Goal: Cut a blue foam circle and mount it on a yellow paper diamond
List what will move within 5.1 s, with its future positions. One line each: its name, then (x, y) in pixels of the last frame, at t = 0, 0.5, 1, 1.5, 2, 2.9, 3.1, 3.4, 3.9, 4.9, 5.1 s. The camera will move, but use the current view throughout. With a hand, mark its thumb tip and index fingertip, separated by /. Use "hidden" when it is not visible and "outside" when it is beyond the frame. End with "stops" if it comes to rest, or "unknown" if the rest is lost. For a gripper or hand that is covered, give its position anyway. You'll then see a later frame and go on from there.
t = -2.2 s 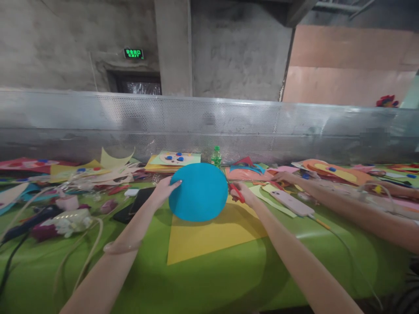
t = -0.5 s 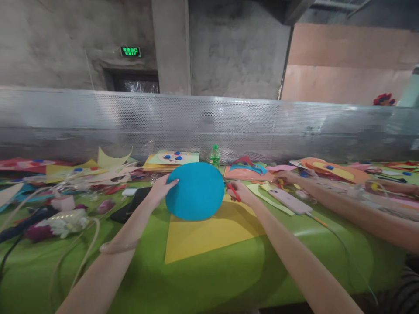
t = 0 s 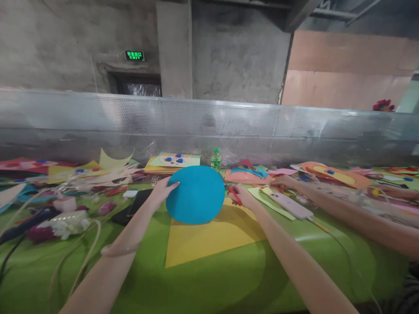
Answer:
right hand: (229, 196)/(232, 195) (229, 195)/(232, 194) (230, 194)/(232, 191) (230, 195)/(232, 193) (229, 195)/(229, 193) (241, 177)/(237, 177) (225, 193)/(224, 193) (227, 196)/(228, 195) stops

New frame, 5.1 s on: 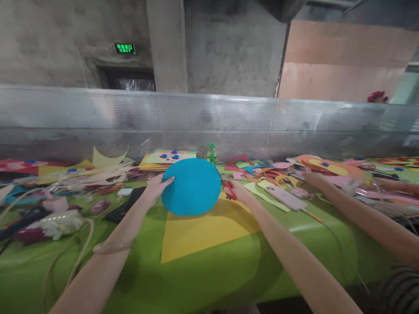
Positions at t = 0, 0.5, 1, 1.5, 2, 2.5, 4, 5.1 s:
blue foam circle: (191, 187) (190, 186) (191, 187) (192, 189) (195, 207) (200, 189) (187, 198) (187, 199)
red-handled scissors: (228, 188) (228, 188) (229, 187) (230, 187) (231, 181) (237, 177) (225, 191) (225, 192)
left hand: (175, 177)/(175, 174) (175, 177)/(174, 174) (175, 177)/(174, 173) (176, 178)/(176, 176) (183, 187)/(186, 185) (182, 184)/(184, 181) (176, 175)/(175, 177) (177, 176)/(176, 178)
right hand: (224, 191)/(225, 190) (224, 191)/(226, 190) (224, 189)/(227, 188) (225, 188)/(227, 187) (224, 181)/(225, 183) (228, 178)/(230, 177) (220, 194)/(223, 193) (221, 194)/(222, 193)

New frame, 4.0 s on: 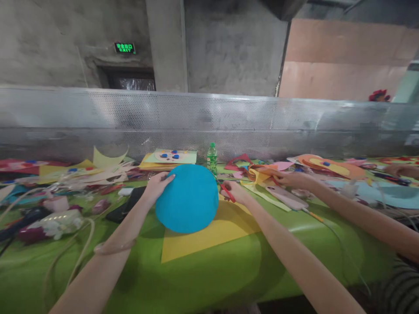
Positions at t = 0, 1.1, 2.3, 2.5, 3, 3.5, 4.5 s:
blue foam circle: (187, 198) (188, 198) (188, 199) (188, 200) (187, 201) (187, 203) (186, 210)

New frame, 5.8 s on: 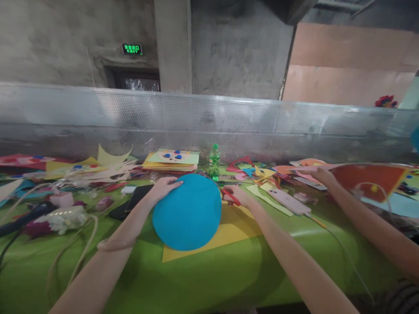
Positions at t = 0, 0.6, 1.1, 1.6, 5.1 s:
left hand: (184, 182)/(185, 184) (184, 183)/(184, 185) (184, 183)/(184, 184) (183, 183)/(184, 184) (186, 204)/(186, 197)

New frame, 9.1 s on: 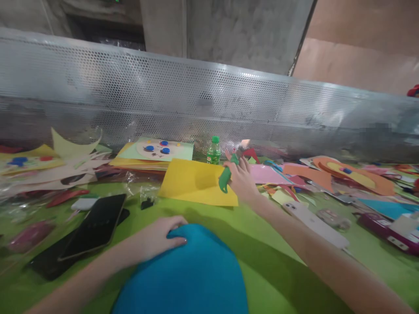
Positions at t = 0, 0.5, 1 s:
blue foam circle: (185, 277) (208, 263) (205, 262)
green utility knife: (228, 173) (238, 205) (243, 219)
left hand: (188, 240)/(188, 233) (213, 307)/(231, 268) (222, 294)/(242, 274)
right hand: (227, 176)/(222, 169) (221, 208)/(213, 201) (224, 224)/(215, 221)

